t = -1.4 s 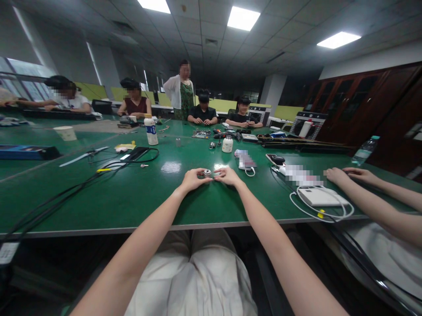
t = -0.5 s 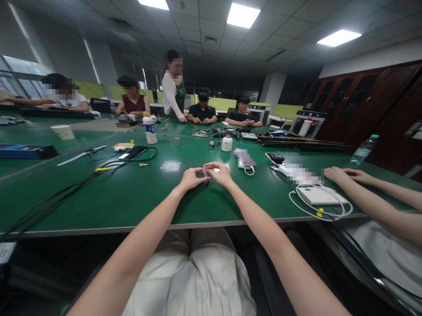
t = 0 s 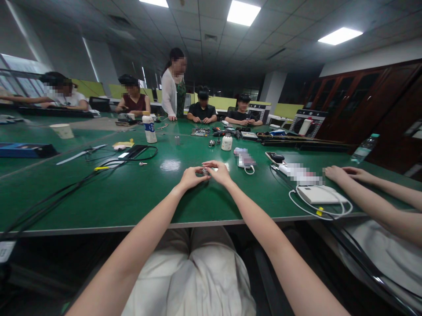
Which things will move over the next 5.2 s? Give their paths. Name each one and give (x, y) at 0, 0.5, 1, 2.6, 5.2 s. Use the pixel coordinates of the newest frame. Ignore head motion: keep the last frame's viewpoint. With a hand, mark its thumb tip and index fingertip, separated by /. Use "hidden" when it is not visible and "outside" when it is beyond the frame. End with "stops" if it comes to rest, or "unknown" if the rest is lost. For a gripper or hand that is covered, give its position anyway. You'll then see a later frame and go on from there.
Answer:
left hand: (210, 178)/(208, 172) (210, 178)/(208, 172) (210, 177)/(207, 171) (152, 163)/(138, 163) unknown
right hand: (205, 168)/(201, 165) (206, 168)/(204, 162) (212, 169)/(211, 164) (200, 168)/(201, 164) (202, 169)/(201, 167)

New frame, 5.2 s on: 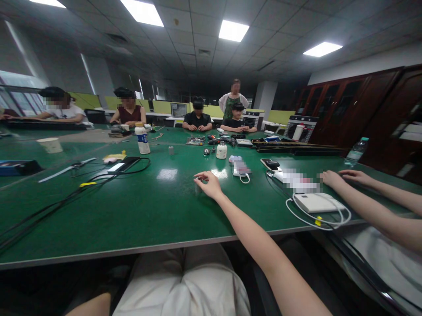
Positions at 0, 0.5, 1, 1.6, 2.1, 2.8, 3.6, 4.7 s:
right hand: (196, 180)/(194, 178) (195, 181)/(194, 176) (194, 188)/(196, 179) (193, 188)/(197, 181) (194, 189)/(197, 181) (194, 190)/(197, 182) (200, 177)/(199, 176) (209, 185)/(209, 182)

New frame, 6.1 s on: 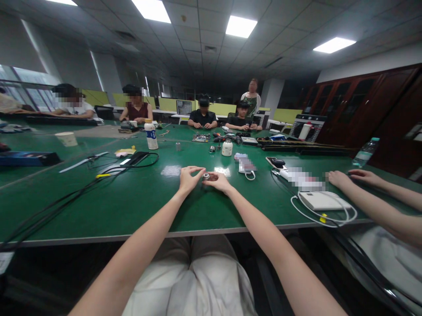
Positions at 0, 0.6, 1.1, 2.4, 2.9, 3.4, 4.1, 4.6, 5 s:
left hand: (203, 171)/(203, 170) (204, 172)/(205, 171) (206, 174)/(208, 174) (209, 184)/(208, 177) (205, 181)/(201, 173) (206, 181)/(202, 174) (207, 182)/(204, 175) (206, 182)/(204, 174) (205, 176)/(204, 171)
right hand: (202, 184)/(203, 174) (201, 184)/(203, 175) (205, 180)/(204, 172) (205, 174)/(204, 174) (210, 184)/(210, 182) (208, 172)/(206, 170) (205, 173)/(202, 171) (206, 173)/(201, 172) (211, 175)/(204, 170)

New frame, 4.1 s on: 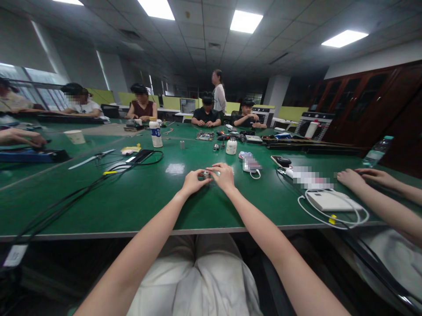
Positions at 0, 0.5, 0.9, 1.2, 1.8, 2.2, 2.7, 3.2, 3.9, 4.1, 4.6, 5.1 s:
small silver metal cylinder: (206, 175) (207, 174) (208, 175) (208, 176) (207, 176) (208, 175) (209, 176) (204, 177) (199, 156) stops
left hand: (211, 180)/(208, 173) (210, 180)/(208, 173) (210, 174)/(208, 170) (208, 171)/(208, 172) (196, 177)/(194, 177) (205, 169)/(205, 168) (208, 172)/(209, 171) (210, 181)/(206, 175) (200, 160)/(200, 157) stops
right hand: (209, 171)/(206, 169) (210, 172)/(205, 170) (215, 173)/(208, 168) (215, 174)/(210, 170) (211, 172)/(208, 173) (210, 170)/(207, 174) (211, 170)/(207, 172) (206, 173)/(205, 172) (199, 154)/(199, 155) (198, 152)/(198, 154) (204, 160)/(202, 160) (200, 150)/(198, 151)

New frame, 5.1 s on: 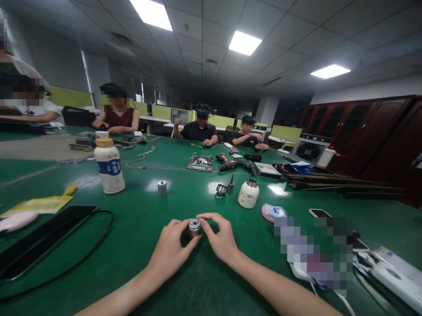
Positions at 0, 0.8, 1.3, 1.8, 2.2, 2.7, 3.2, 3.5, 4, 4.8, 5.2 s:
left hand: (198, 235)/(197, 225) (201, 238)/(201, 230) (200, 233)/(199, 216) (200, 225)/(200, 223) (182, 216)/(182, 215) (182, 215)/(181, 214) (199, 225)/(200, 221) (199, 224)/(200, 221) (198, 226)/(199, 223) (182, 217)/(181, 215) (198, 226)/(200, 223)
right hand: (201, 220)/(196, 219) (199, 224)/(192, 223) (207, 228)/(196, 217) (192, 245)/(191, 223) (191, 240)/(191, 227) (192, 239)/(192, 226) (190, 242)/(190, 231) (190, 242)/(191, 234) (191, 242)/(189, 229) stops

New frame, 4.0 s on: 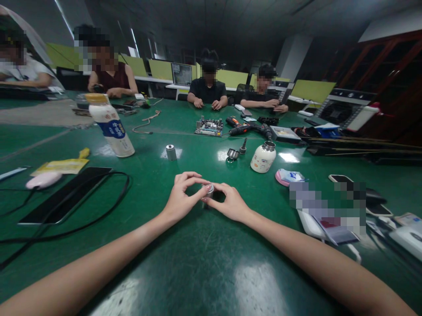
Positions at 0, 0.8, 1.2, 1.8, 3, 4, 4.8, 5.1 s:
left hand: (208, 187)/(209, 185) (192, 178)/(191, 177) (208, 187)/(210, 184) (206, 186)/(210, 178) (205, 185)/(206, 182) (207, 187)/(209, 185) (195, 181)/(194, 180) (207, 184)/(209, 181)

